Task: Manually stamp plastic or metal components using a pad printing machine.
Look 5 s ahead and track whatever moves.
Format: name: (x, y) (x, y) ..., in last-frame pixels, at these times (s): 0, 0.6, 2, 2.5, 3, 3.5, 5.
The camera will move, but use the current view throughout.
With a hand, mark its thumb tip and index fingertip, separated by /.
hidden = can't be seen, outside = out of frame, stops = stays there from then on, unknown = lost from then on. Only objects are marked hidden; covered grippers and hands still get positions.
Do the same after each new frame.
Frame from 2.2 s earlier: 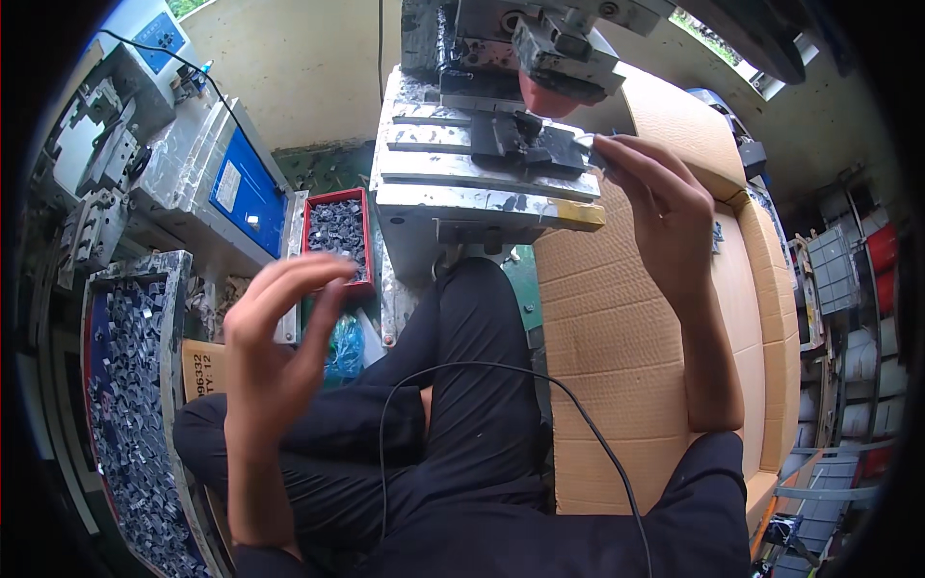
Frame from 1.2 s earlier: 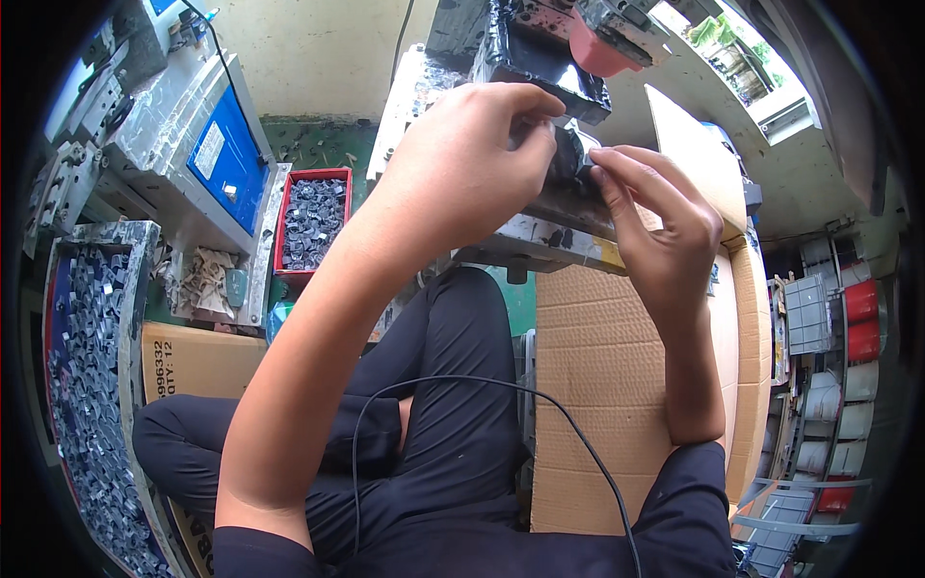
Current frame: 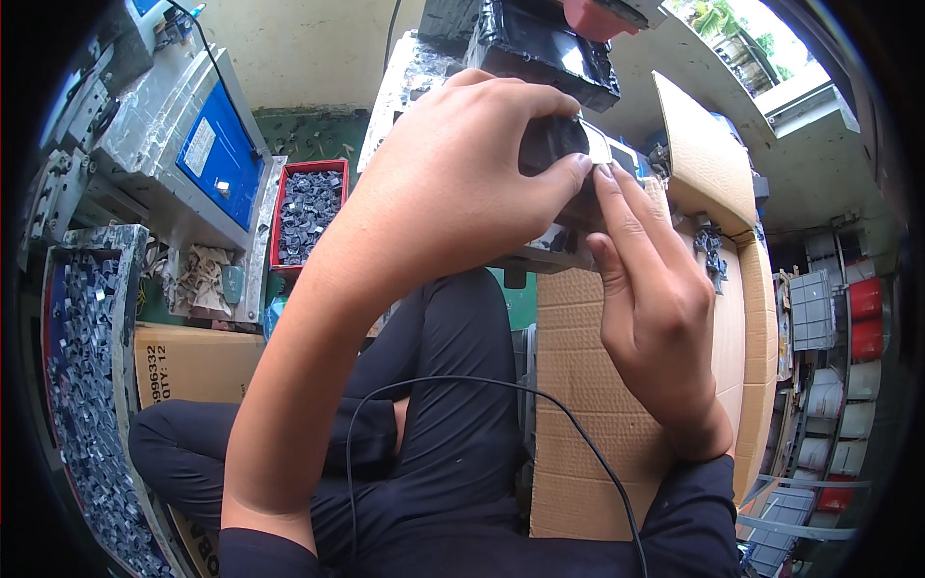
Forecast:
small curved gray plastic button cap: (594, 142) (590, 143) (594, 145) (596, 142) (589, 255) (445, 449) (91, 448)
left hand: (564, 157)/(559, 107) (538, 134)/(547, 100) (526, 130)/(545, 84) (582, 166)/(566, 108) (571, 311)/(583, 184) (412, 470)/(449, 418) (100, 474)/(93, 439)
right hand: (595, 240)/(606, 178) (591, 231)/(607, 177) (610, 228)/(604, 170) (616, 223)/(610, 181) (590, 284)/(615, 227) (469, 428)/(469, 419) (507, 366)/(511, 351)

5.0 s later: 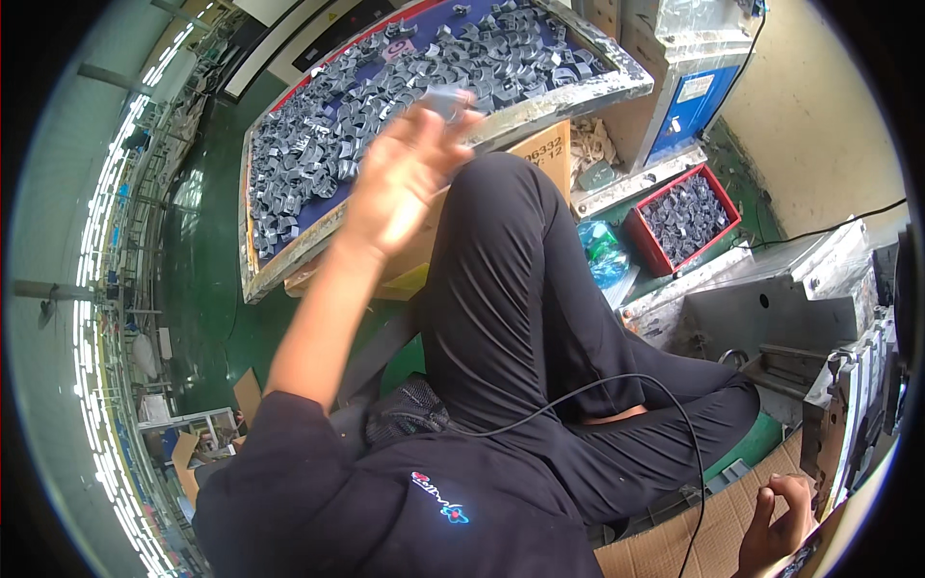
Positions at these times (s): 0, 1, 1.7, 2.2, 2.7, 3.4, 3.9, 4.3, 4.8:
small curved gray plastic button cap: (445, 103) (354, 188) (360, 181) (358, 182) (359, 182) (356, 184) hidden hidden hidden
left hand: (423, 121)/(452, 103) (355, 188)/(350, 188) (353, 185)/(354, 183) (352, 179)/(354, 183) (353, 186)/(353, 179) (349, 185)/(346, 178) (314, 161)/(311, 148) (518, 121)/(525, 99) (658, 202)/(669, 187)
right hand: (766, 479)/(775, 475) (784, 483)/(792, 475) (789, 491)/(797, 483) (790, 493)/(799, 483) (792, 494)/(802, 483) (823, 525)/(834, 513) (797, 520)/(820, 515) (822, 507)/(834, 503) (825, 513)/(827, 510)

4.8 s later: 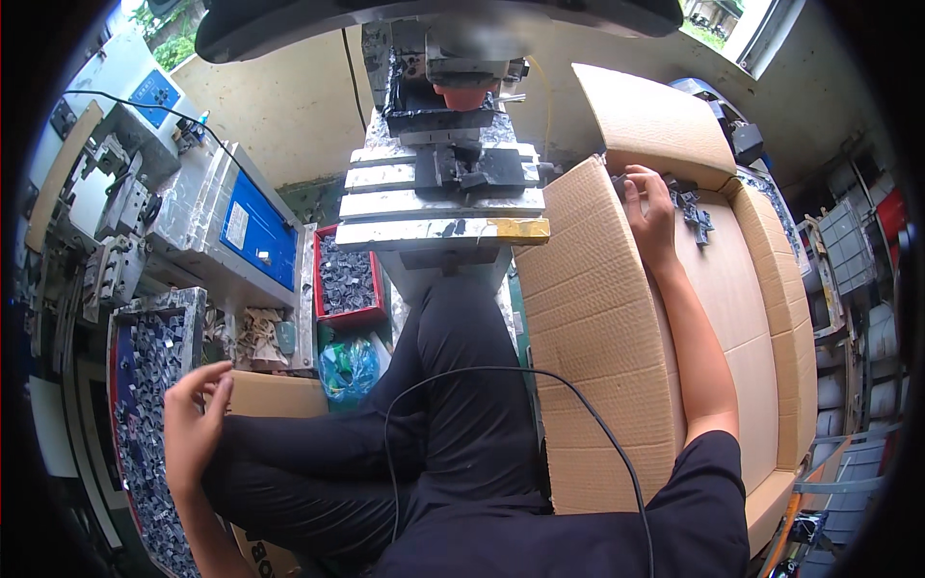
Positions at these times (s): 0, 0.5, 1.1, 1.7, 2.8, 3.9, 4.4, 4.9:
small curved gray plastic button cap: (620, 185) (631, 184) (630, 181) (625, 179) (474, 139) (476, 149) (479, 155) (481, 156)
left hand: (222, 379)/(221, 362) (271, 403)/(277, 395) (235, 443)/(236, 433) (206, 431)/(206, 423) (441, 147)/(451, 129) (467, 169)/(460, 141) stops
right hand: (627, 183)/(627, 179) (622, 181)/(627, 170) (641, 190)/(627, 171) (635, 187)/(633, 171) (507, 160)/(493, 143) (508, 210)/(492, 159) (508, 224)/(496, 175) (508, 218)/(499, 173)

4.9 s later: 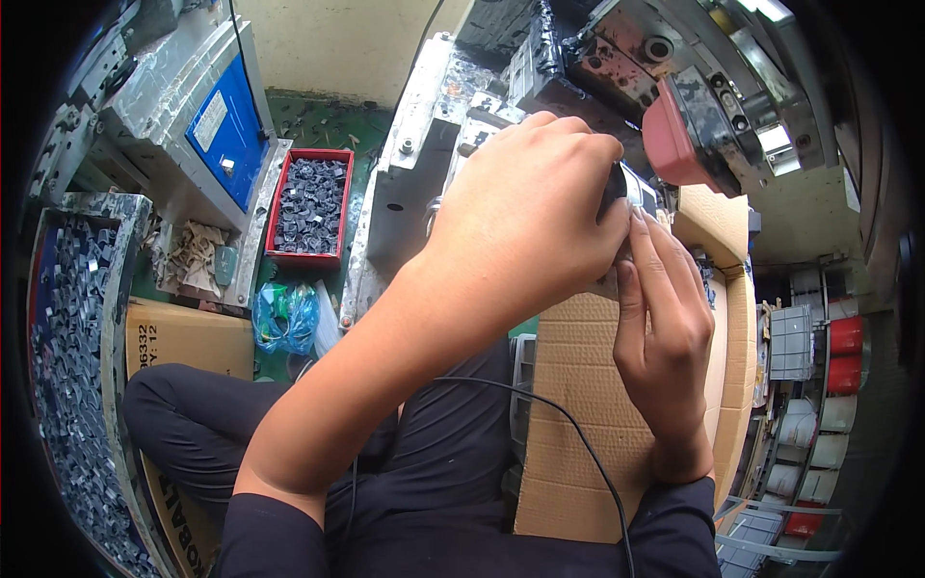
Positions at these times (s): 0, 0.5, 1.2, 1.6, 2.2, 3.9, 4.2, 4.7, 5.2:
small curved gray plastic button cap: (632, 189) (634, 188) (637, 186) (635, 175) (531, 416) (533, 433) stops
left hand: (612, 202)/(602, 152) (607, 196)/(593, 153) (610, 204)/(597, 162) (620, 205)/(618, 146) (506, 430)/(539, 368) (507, 438)/(542, 395) (509, 440)/(544, 397) (509, 439)/(546, 397) (500, 448)/(539, 397)
right hand: (624, 267)/(638, 217) (626, 267)/(637, 217) (629, 262)/(639, 216) (654, 256)/(651, 207) (528, 406)/(563, 369) (524, 430)/(564, 392) (520, 429)/(562, 395) (519, 441)/(562, 398) (523, 452)/(561, 399)

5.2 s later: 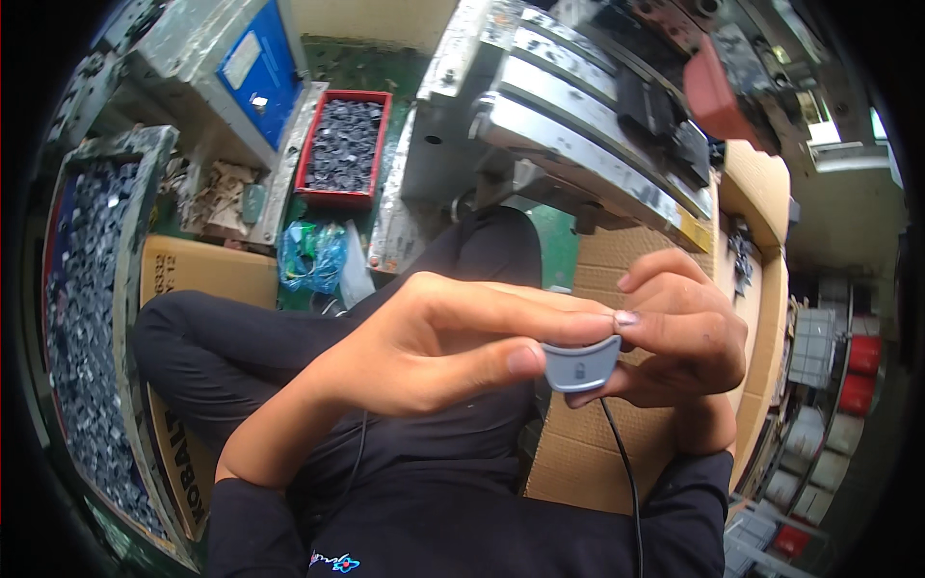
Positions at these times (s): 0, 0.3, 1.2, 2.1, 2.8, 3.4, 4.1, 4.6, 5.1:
small curved gray plastic button cap: (581, 366) (442, 348) (131, 448) (132, 432) hidden hidden hidden hidden hidden
small curved gray plastic button cap: hidden hidden hidden hidden hidden (716, 215) (722, 208) (735, 207) (753, 210)
left hand: (547, 376)/(588, 329) (411, 397)/(432, 280) (131, 447)/(127, 450) (137, 438)/(126, 432) (120, 387)/(116, 378) (270, 293)/(261, 291) (345, 317)/(341, 309) (414, 209)/(423, 178) (652, 85)/(655, 70)
right hand: (561, 393)/(614, 331) (576, 372)/(601, 311) (596, 317)/(590, 294) (649, 272)/(651, 245) (703, 211)/(719, 190) (731, 206)/(720, 201) (725, 211)/(733, 192) (730, 210)/(746, 196) (740, 225)/(765, 206)

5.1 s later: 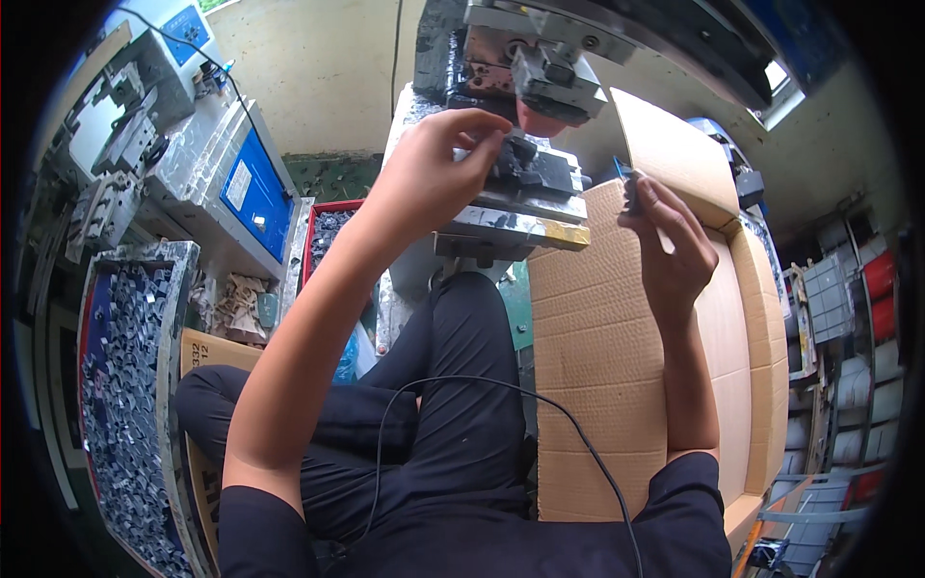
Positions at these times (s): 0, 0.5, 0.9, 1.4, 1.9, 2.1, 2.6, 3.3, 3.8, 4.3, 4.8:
small curved gray plastic button cap: (632, 191) (525, 142) (522, 141) (522, 143) (530, 149) (533, 154) (531, 155) (533, 154) (531, 152) (530, 150) (529, 168)
left hand: (497, 140)/(504, 126) (489, 147)/(500, 128) (493, 147)/(502, 130) (496, 150)/(505, 130) (521, 168)/(512, 135) (519, 170)/(512, 136) (517, 172)/(510, 137) (518, 172)/(504, 125) (519, 170)/(499, 115) (522, 174)/(508, 132) (522, 201)/(523, 140)
right hand: (631, 210)/(635, 181) (550, 163)/(533, 140) (554, 164)/(532, 142) (529, 178)/(536, 154) (551, 179)/(543, 153) (558, 190)/(557, 162) (533, 223)/(543, 177) (530, 224)/(539, 175) (528, 232)/(541, 178) (537, 216)/(547, 171) (547, 207)/(547, 183)

